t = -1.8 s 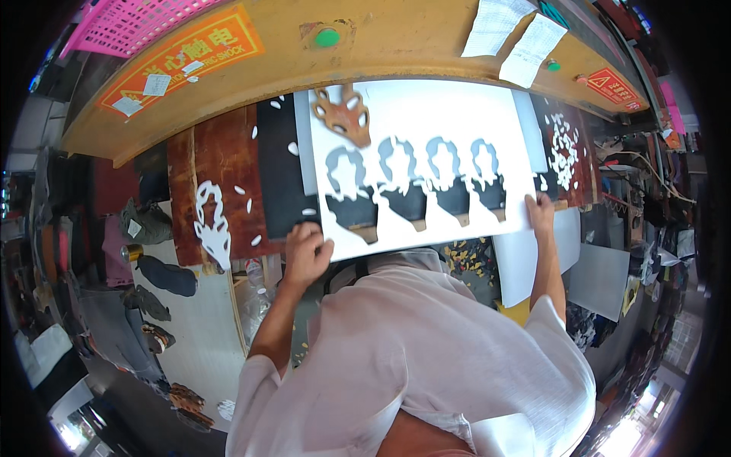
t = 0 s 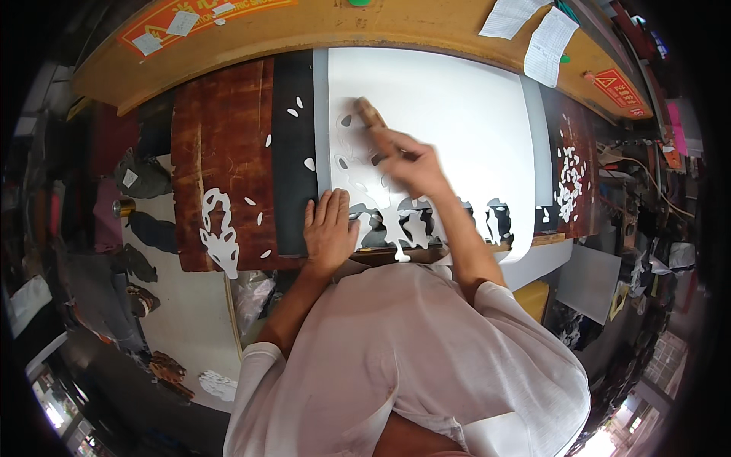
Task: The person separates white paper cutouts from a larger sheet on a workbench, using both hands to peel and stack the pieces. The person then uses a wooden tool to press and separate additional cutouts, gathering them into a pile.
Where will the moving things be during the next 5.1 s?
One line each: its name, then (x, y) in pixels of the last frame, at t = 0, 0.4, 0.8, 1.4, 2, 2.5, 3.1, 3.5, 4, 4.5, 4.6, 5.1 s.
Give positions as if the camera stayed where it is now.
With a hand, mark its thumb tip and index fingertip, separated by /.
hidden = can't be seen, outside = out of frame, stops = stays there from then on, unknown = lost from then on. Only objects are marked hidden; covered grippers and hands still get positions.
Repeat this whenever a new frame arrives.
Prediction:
wooden cutting die: (378, 131) (463, 138) (496, 181) (408, 135) hidden hidden (416, 192) (392, 226) (478, 262) (443, 254) (441, 247) hidden
large white sheet: (432, 149) (427, 159) (428, 152) (434, 146) (435, 228) (434, 249) (435, 266) (438, 330) (438, 330) (438, 330) (438, 330) (447, 380)
sliding press table with mats: (388, 160) (388, 160) (388, 160) (395, 161) (413, 219) (409, 235) (410, 251) (413, 306) (413, 306) (413, 306) (427, 316) (433, 342)
left hand: (356, 219)/(344, 195) (402, 171)/(389, 149) (393, 237)/(395, 227) (324, 243)/(320, 230) (310, 225)/(306, 229) (303, 226)/(298, 228) (312, 253)/(308, 255) (380, 284)/(380, 286) (395, 323)/(391, 326) (404, 315)/(400, 318) (404, 313)/(401, 315) (416, 335)/(410, 334)
right hand: (378, 164)/(378, 136) (460, 149)/(466, 126) (490, 195)/(497, 174) (402, 173)/(402, 149) (501, 231)/(509, 218) (495, 227)/(497, 224) (487, 251)/(488, 252) (389, 278)/(391, 253) (473, 300)/(475, 274) (437, 298)/(438, 285) (437, 295)/(438, 285) (547, 322)/(567, 311)

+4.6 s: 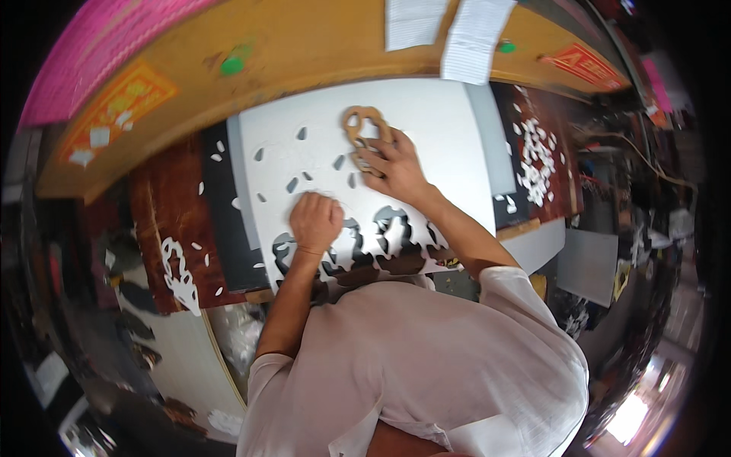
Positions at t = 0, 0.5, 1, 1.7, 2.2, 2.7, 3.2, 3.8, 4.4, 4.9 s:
wooden cutting die: (368, 137) hidden hidden (373, 225) (475, 212) (511, 253) (504, 251) (443, 241) (432, 235) hidden
large white sheet: (360, 183) (390, 250) (401, 295) (479, 407) (479, 407) (479, 407) (479, 407) (479, 407) (479, 407) (427, 359)
sliding press table with mats: (354, 189) (385, 248) (376, 258) (413, 301) (413, 301) (413, 301) (413, 301) (413, 301) (407, 296) (393, 302)
crumpled white cutout: hidden hidden hidden hidden (419, 271) (358, 286) (361, 246) (397, 375) stops
left hand: (332, 202)/(329, 207) (361, 244)/(355, 246) (362, 250)/(356, 250) (394, 298)/(390, 303) (426, 296)/(421, 301) (312, 259)/(308, 257) (429, 251)/(429, 223) (331, 325)/(325, 317) (342, 364)/(336, 360) (332, 357)/(325, 354)
right hand: (368, 175)/(361, 154) (525, 175)/(544, 156) (445, 238)/(450, 235) (395, 279)/(386, 262) (492, 278)/(495, 246) (527, 295)/(529, 266) (510, 288)/(517, 261) (455, 286)/(457, 271) (468, 279)/(477, 264) (519, 301)/(539, 277)

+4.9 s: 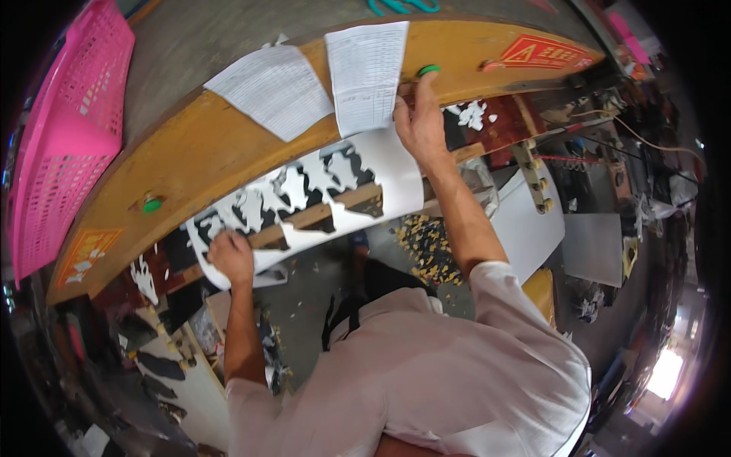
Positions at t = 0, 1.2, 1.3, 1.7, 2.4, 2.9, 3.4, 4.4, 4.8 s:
wooden cutting die: hidden (338, 163) (339, 171) (392, 120) (504, 194) (503, 186) (480, 152) (483, 162) (485, 165)
large white sheet: (308, 200) (313, 222) (313, 222) (313, 222) (322, 221) (320, 215) (322, 204) (307, 206) (307, 193)
sliding press table with mats: (320, 200) (339, 212) stops
left hand: (234, 233)/(230, 231) (341, 246)/(338, 242) (359, 233)/(356, 232) (368, 228)/(363, 231) (396, 243)/(389, 254) (396, 217)/(385, 240) (390, 205)/(390, 217) (189, 216)/(190, 228) (277, 242)/(271, 227)
right hand: (407, 106)/(426, 79) (350, 205)/(346, 165) (338, 208)/(331, 173) (383, 112)/(376, 108) (530, 179)/(505, 173) (524, 168)/(499, 167) (480, 176)/(481, 149) (407, 145)/(416, 152) (485, 186)/(497, 164)

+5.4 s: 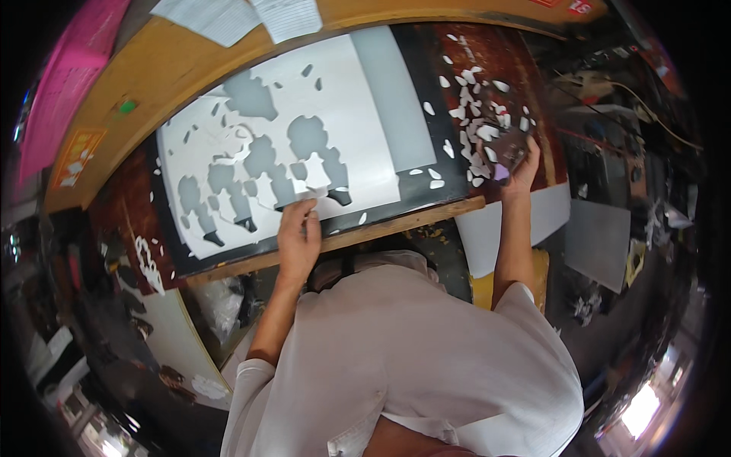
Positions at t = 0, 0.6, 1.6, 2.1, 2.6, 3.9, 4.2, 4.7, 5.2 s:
wooden cutting die: (503, 139) (361, 115) (361, 126) (365, 125) (363, 128) (358, 130) stops
left hand: (313, 213)/(314, 202) (312, 211)/(315, 203) (324, 227)/(328, 223) (324, 226)/(327, 222) (340, 240)/(331, 222) (347, 235)/(337, 228) (348, 234)/(337, 228) (347, 234)/(336, 228) (349, 240)/(340, 230)
right hand: (521, 133)/(507, 120) (364, 147)/(367, 123) (381, 166)/(402, 141) (371, 176)/(390, 151) (369, 192)/(389, 160) (372, 185)/(391, 168) (371, 185)/(390, 167) (369, 184)/(387, 168) (392, 189)/(394, 184)

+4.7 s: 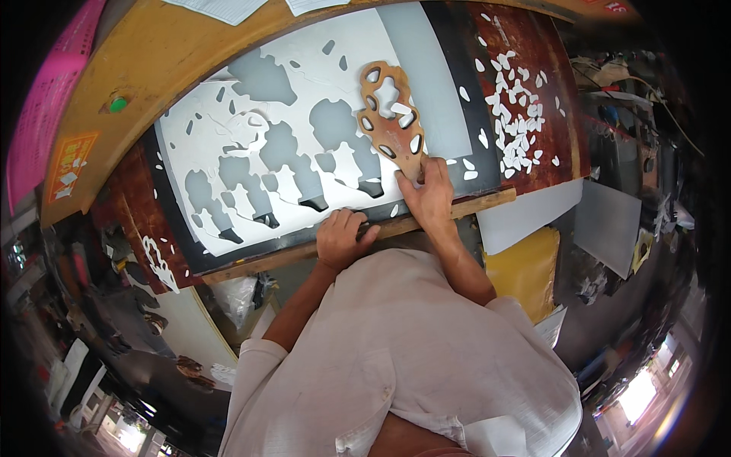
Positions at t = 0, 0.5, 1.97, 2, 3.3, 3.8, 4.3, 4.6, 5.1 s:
wooden cutting die: (391, 118) (390, 118) (390, 118) (390, 118) hidden (409, 184) (492, 237) (529, 267) (523, 260)
large white sheet: (291, 137) (292, 142) (327, 241) stops
sliding press table with mats: (331, 137) (331, 137) (334, 147) (334, 147) (354, 142) (360, 188) stops
left hand: (375, 227)/(364, 222) (377, 233)/(369, 224) (383, 222)/(367, 219) (383, 221)/(367, 219) (388, 222)/(368, 221) (400, 257)/(400, 246) (406, 286)/(414, 278) (404, 286)/(411, 279) (424, 271)/(424, 252)
right hand: (399, 176)/(418, 158) (422, 179)/(423, 173) (448, 174)/(452, 161) (449, 184)/(453, 170) (449, 197)/(451, 196) (397, 230)/(409, 197) (510, 255)/(499, 220) (557, 271)/(537, 248) (527, 261)/(535, 232)

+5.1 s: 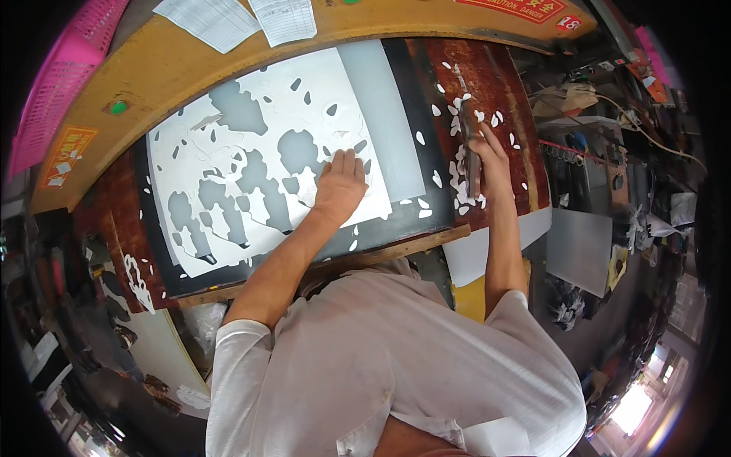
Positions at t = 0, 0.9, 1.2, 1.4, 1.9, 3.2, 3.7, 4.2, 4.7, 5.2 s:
wooden cutting die: (471, 149) (532, 222) (530, 234) (537, 207) (422, 82) (427, 94) stops
white perforated cutout: (345, 135) (345, 135) (345, 135) (345, 135) (345, 135) (259, 99) (290, 143) (302, 137) (294, 151) (294, 149)
pile of small white scraps: (465, 160) (483, 170) (480, 178) (489, 181) (475, 186) stops
left hand: (361, 189)/(356, 159) (483, 174)/(482, 138) (479, 140)/(479, 114) (466, 156)/(461, 130) (407, 216)/(400, 183) (219, 128)/(227, 129) (285, 181)/(295, 176) (298, 166)/(308, 165) (298, 179)/(307, 180) (299, 171)/(308, 171)
right hand: (473, 140)/(476, 123) (541, 252)/(532, 227) (539, 262)/(530, 237) (551, 237)/(542, 213) (420, 107)/(425, 89) (375, 167)/(374, 170) (337, 144)/(334, 114) (326, 174)/(323, 162) (354, 151)/(356, 153) (390, 134)/(391, 138)

